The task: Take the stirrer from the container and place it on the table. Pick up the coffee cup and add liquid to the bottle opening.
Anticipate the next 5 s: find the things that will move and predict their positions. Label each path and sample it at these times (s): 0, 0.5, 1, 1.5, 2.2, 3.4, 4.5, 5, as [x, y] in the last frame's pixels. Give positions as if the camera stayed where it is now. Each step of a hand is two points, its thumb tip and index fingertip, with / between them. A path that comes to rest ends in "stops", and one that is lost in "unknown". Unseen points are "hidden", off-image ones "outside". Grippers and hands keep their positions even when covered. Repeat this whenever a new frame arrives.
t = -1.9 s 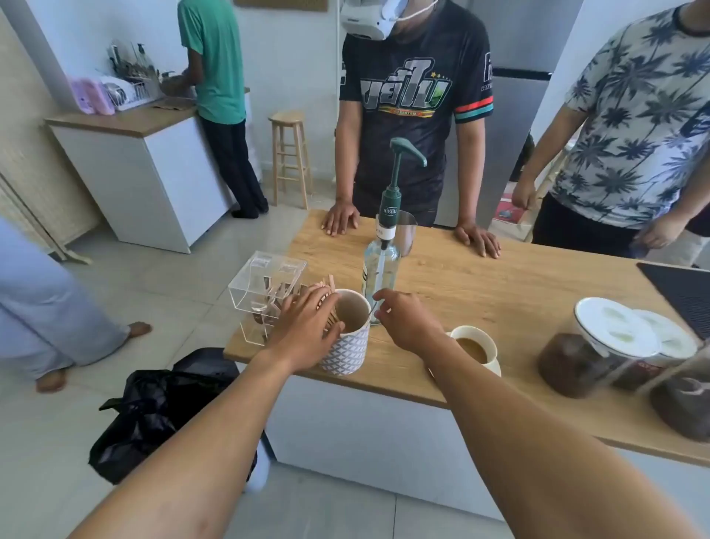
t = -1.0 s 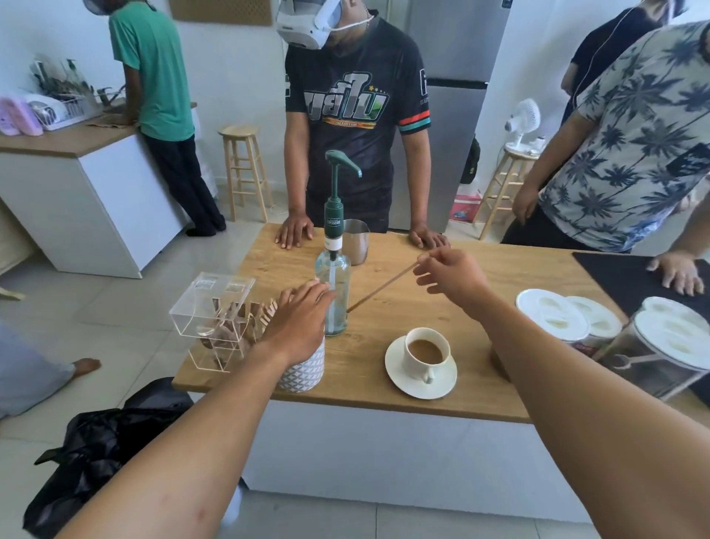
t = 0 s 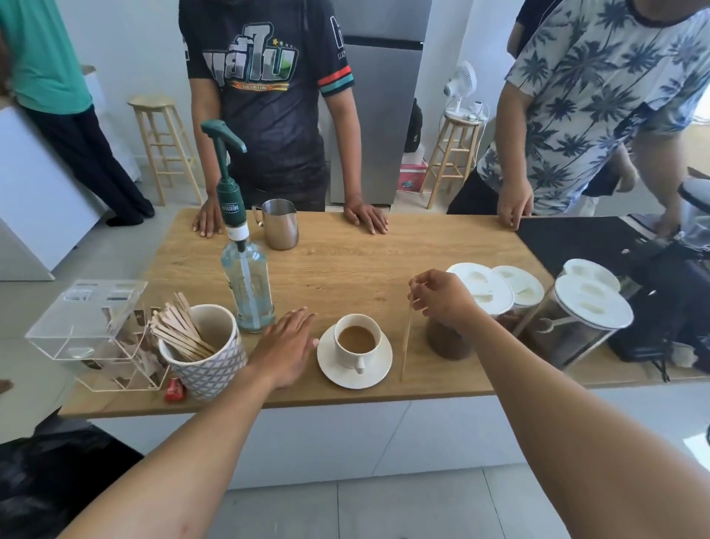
wooden stirrer stick: [407, 339] [401, 349] [388, 353] stops
white coffee cup: [357, 342] [357, 342] [357, 342] [357, 342] [357, 342] [360, 341] [361, 324] [335, 271]
left hand: [316, 336]/[314, 309] [316, 347]/[306, 325] [315, 345]/[305, 329] [315, 341]/[305, 330] [320, 344]/[306, 332] [351, 369]/[329, 325] [363, 348]/[347, 313] [338, 296]/[323, 261]
right hand: [418, 284]/[413, 289] [403, 302]/[397, 308] [385, 311]/[381, 315] [380, 317]/[376, 320] [385, 322]/[380, 323] [372, 364]/[376, 329] [359, 351]/[363, 315] [331, 303]/[340, 259]

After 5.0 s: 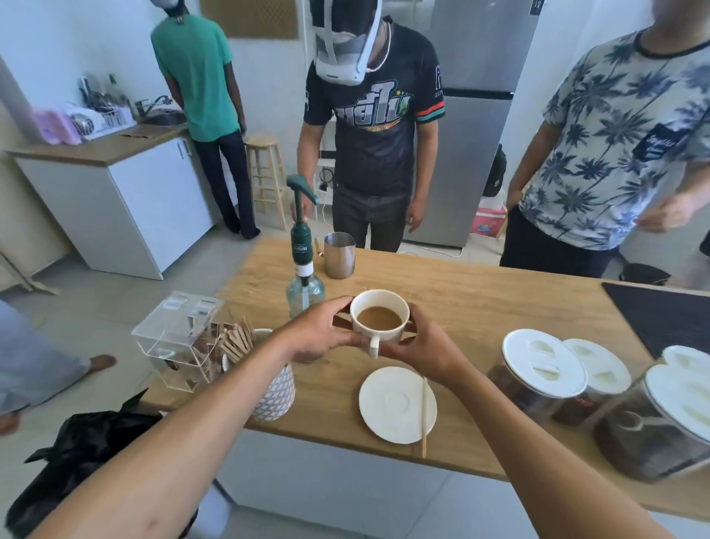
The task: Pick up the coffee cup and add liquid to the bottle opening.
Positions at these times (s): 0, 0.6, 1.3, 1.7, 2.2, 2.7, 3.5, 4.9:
white coffee cup: [379, 320] [337, 273] [326, 252] [324, 245] [324, 241] [322, 245] [323, 247] [395, 337]
left hand: [379, 346]/[371, 306] [321, 299]/[327, 265] [315, 159]/[315, 184] [307, 172]/[308, 194] [304, 172]/[304, 194] [303, 182]/[303, 203] [279, 185]/[281, 176] [385, 364]/[390, 324]
right hand: [373, 349]/[389, 306] [322, 304]/[345, 254] [309, 278]/[338, 233] [305, 268]/[334, 225] [306, 265]/[336, 223] [302, 269]/[331, 226] [304, 273]/[336, 228] [388, 365]/[404, 320]

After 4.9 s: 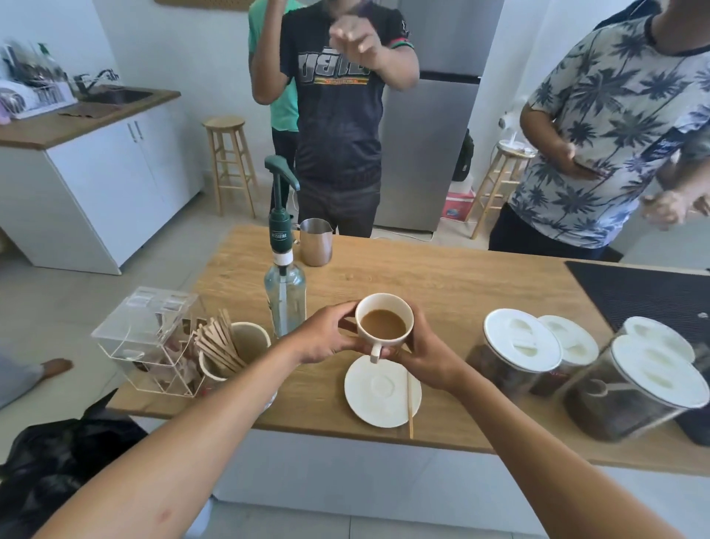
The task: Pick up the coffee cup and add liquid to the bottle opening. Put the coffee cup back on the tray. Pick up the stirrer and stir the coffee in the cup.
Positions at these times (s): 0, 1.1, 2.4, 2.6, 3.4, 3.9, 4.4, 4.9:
wooden stirrer stick: [409, 398] [409, 398] [409, 398] [409, 398] [409, 398] [412, 395] [421, 352] [414, 337]
white coffee cup: [384, 325] [389, 373] [385, 375] stops
left hand: [375, 352]/[378, 311] [388, 393]/[376, 356] [374, 400]/[361, 353] [347, 384]/[344, 353] [332, 383]/[328, 363] stops
right hand: [378, 352]/[391, 306] [388, 402]/[390, 358] [407, 406]/[409, 365] [423, 386]/[427, 365] [416, 352]/[415, 366] [409, 351]/[413, 370] [416, 309]/[417, 318] [435, 309]/[438, 316]

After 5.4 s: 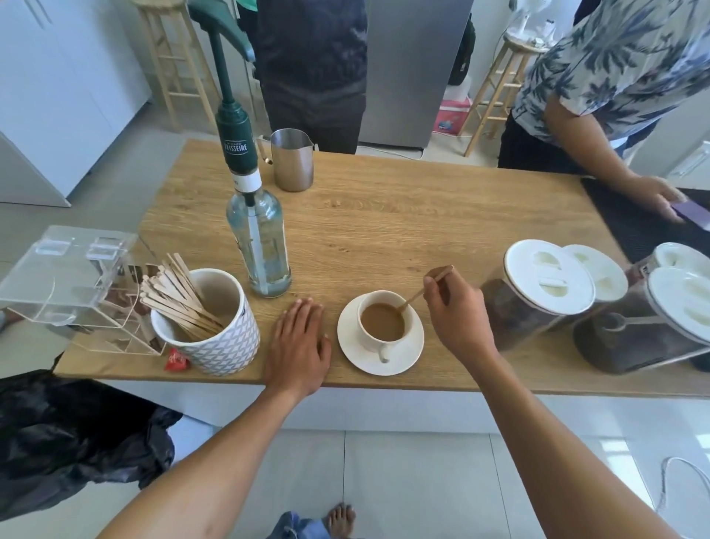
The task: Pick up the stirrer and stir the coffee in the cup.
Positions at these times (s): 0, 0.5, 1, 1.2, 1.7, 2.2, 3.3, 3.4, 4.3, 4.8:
wooden stirrer stick: [422, 292] [417, 310] [426, 311] [412, 307] [426, 312] [414, 304] [423, 322] [430, 314] [417, 317] [432, 310]
right hand: [429, 279]/[429, 288] [425, 306]/[418, 311] [442, 299]/[427, 307] [421, 303]/[409, 310] [436, 300]/[425, 310] [422, 301]/[412, 308] [433, 316]/[419, 323] [441, 309]/[428, 315] [426, 313]/[413, 319] [444, 304]/[431, 311]

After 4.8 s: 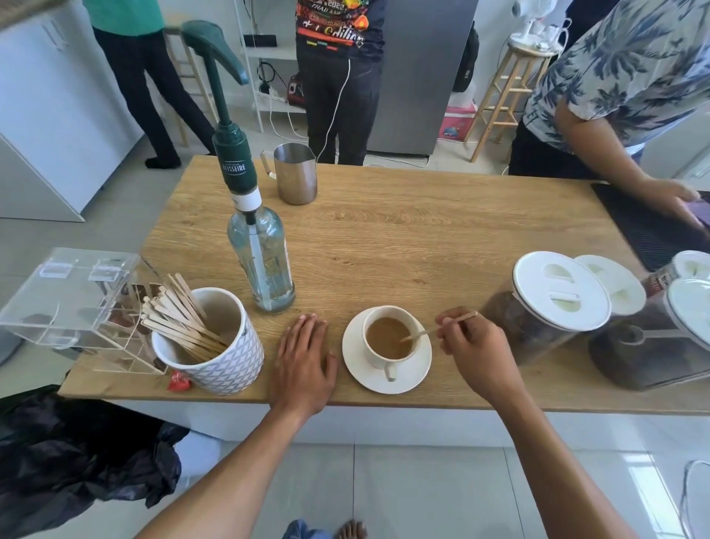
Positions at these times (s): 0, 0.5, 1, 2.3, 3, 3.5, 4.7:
wooden stirrer stick: [438, 328] [425, 332] [438, 326] [422, 337] [420, 331] [426, 338] [410, 328]
right hand: [451, 321]/[438, 329] [436, 328]/[424, 335] [451, 321]/[439, 327] [432, 331]/[421, 339] [430, 329]/[419, 336] [438, 332]/[427, 339] [414, 323]/[405, 333]

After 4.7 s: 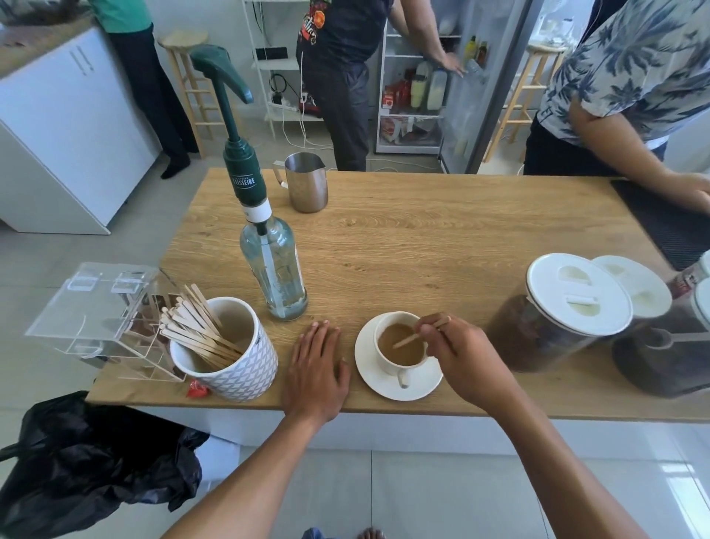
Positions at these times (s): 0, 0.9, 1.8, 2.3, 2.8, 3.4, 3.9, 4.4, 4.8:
wooden stirrer stick: [420, 333] [428, 336] [437, 321] [425, 328] [440, 331] [428, 324] [429, 331] [427, 345] [430, 345]
right hand: [425, 328]/[416, 339] [433, 327]/[424, 338] [450, 310]/[440, 320] [431, 323]/[422, 330] [447, 320]/[438, 330] [435, 323]/[427, 331] [434, 331]/[425, 334] [434, 341]/[424, 348] [436, 345]/[426, 349]

